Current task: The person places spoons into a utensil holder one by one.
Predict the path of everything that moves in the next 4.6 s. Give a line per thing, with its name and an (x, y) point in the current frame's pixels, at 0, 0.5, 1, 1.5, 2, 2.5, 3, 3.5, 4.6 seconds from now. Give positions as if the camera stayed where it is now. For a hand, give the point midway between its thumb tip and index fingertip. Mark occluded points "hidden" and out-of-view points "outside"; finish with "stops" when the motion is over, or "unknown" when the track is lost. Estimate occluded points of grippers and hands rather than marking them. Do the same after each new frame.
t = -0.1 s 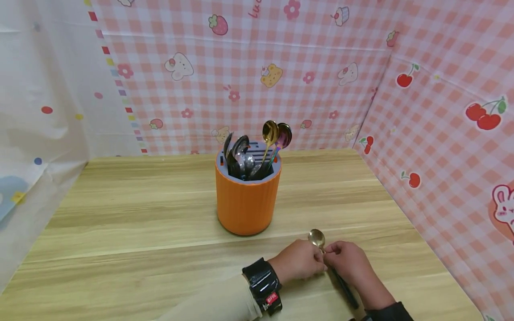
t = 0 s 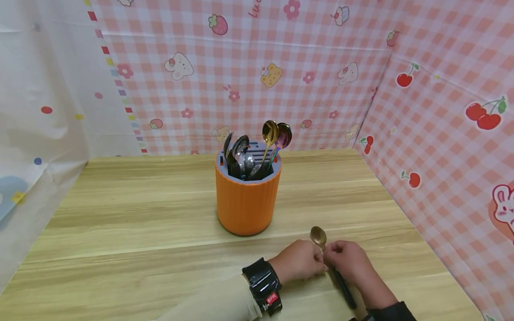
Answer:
gold spoon with dark green handle: (332, 266) (324, 256) (322, 252) (319, 243) (317, 233) (311, 222) (303, 207) (296, 186) (270, 137)
left hand: (319, 265) (318, 268) (318, 263) (315, 254) (312, 246) (308, 235) (298, 223) (292, 204) (272, 155)
right hand: (321, 248) (318, 239) (318, 231) (316, 222) (314, 214) (309, 204) (301, 190) (293, 168) (269, 121)

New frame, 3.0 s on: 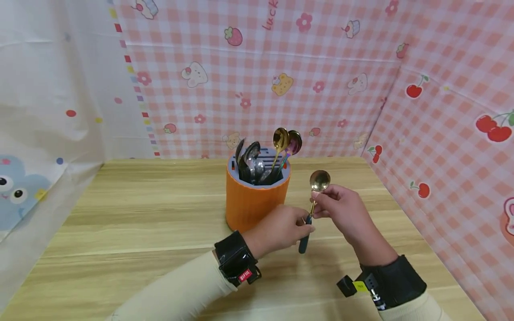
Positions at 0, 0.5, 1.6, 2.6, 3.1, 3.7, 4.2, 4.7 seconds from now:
gold spoon with dark green handle: (311, 212) (305, 191) (281, 143) (279, 168) stops
left hand: (306, 227) (301, 208) (282, 160) (269, 166) (260, 166) (232, 175) (231, 195) (237, 195)
right hand: (309, 195) (302, 174) (281, 128) (285, 139) (288, 158) (286, 186) (278, 197) (281, 198)

